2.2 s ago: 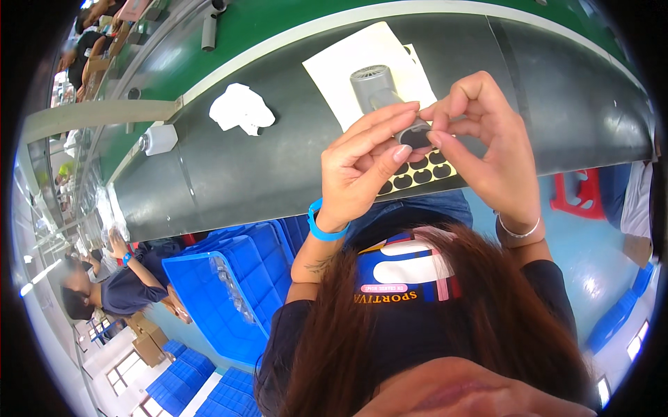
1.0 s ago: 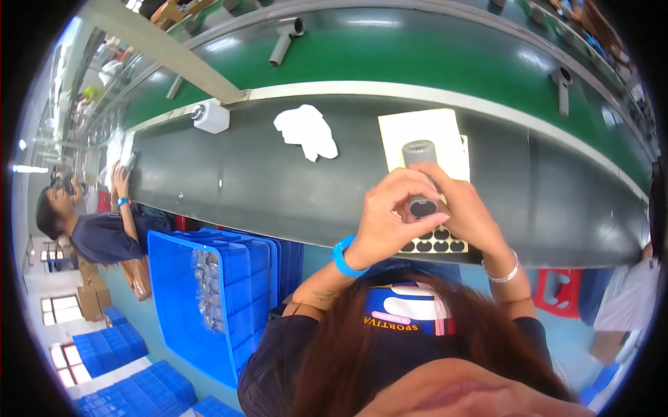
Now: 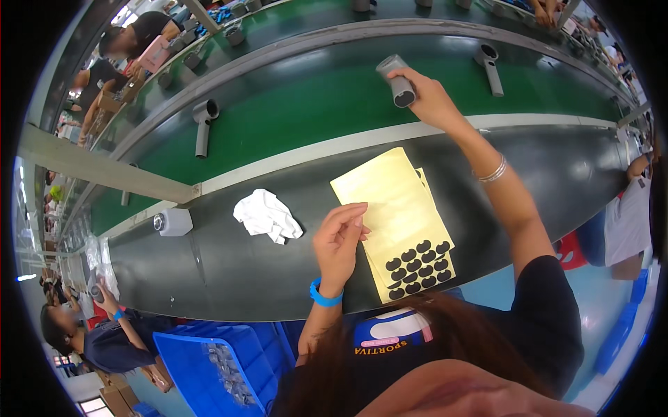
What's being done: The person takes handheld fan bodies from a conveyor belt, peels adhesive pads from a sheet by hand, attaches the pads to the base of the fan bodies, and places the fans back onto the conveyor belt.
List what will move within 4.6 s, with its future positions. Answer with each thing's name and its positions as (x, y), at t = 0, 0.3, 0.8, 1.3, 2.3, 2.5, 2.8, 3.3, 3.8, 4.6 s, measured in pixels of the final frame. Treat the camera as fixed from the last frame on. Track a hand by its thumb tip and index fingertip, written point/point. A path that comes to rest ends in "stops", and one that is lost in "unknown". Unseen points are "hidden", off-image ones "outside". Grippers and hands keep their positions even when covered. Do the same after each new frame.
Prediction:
gray handheld fan body: (398, 80) (408, 67) (257, 111) stops
gray handheld fan body: (490, 66) (490, 66) (496, 68) (401, 247) (397, 257) (411, 260) (410, 271) (397, 275) (400, 273) (405, 276)
black adhesive pad: (424, 246) (424, 246) (424, 246) (436, 244) (467, 238) (462, 264) (445, 278) (445, 278) (420, 292) (424, 294)
left hand: (358, 219)/(363, 207) (356, 217)/(360, 206) (365, 217)/(368, 207) (390, 250)/(392, 227) (401, 253)/(392, 217) (408, 262)/(410, 234) (400, 270)/(411, 248) (403, 281)/(400, 257) (410, 299)/(410, 269) (414, 303)/(412, 271)
right hand: (404, 94)/(391, 75) (429, 77)/(417, 60) (487, 80)/(494, 85) (436, 260)/(428, 226) (470, 240)/(475, 230) (469, 259)/(483, 231) (451, 280)/(467, 249) (455, 276)/(470, 251) (435, 290)/(449, 262) (439, 288)/(452, 261)

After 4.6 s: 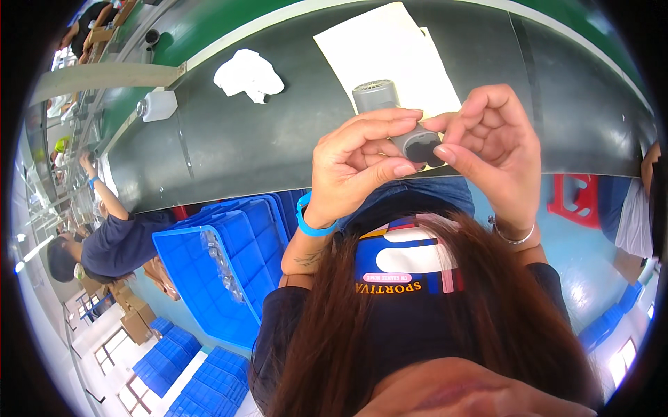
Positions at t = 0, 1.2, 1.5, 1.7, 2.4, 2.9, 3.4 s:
gray handheld fan body: (390, 113) (396, 110) (399, 108) (399, 106) (400, 110) (390, 101) (356, 104)
black adhesive pad: (422, 151) (423, 151) (424, 151) (425, 150) (428, 153) (421, 144) (360, 147)
left hand: (408, 167)/(407, 122) (407, 160)/(408, 124) (408, 161)/(409, 126) (408, 161)/(410, 126) (413, 164)/(414, 129) (408, 157)/(409, 123) (378, 146)/(367, 126)
right hand: (444, 147)/(463, 111) (440, 153)/(461, 113) (440, 154)/(460, 113) (441, 153)/(462, 113) (442, 154)/(459, 113) (445, 142)/(456, 101) (386, 134)/(366, 114)

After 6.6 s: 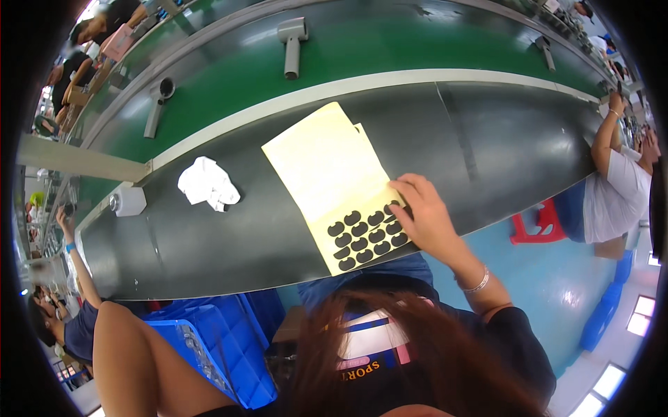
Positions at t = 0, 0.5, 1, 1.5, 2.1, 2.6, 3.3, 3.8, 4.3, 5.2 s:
yellow sheet of black adhesive pads: (338, 188) (340, 187) (347, 187) (338, 167) (338, 167) (338, 167) (338, 167) (338, 167) (336, 174) (343, 172)
stack of yellow adhesive pad sheets: hidden hidden hidden hidden hidden hidden hidden hidden (618, 94) (437, 129)
right hand: (399, 203)/(395, 185) (392, 204)/(393, 187) (460, 38)/(465, 8) unknown

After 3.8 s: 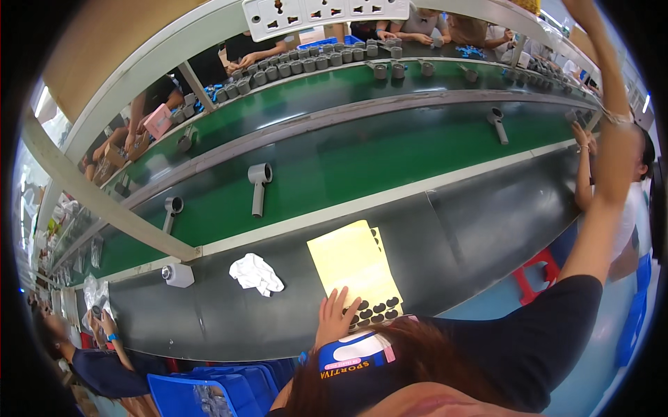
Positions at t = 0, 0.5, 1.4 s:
stack of yellow adhesive pad sheets: (549, 60) (570, 160) (427, 237)
left hand: (365, 323)/(359, 298) (351, 298)/(324, 272) (344, 293)/(324, 273)

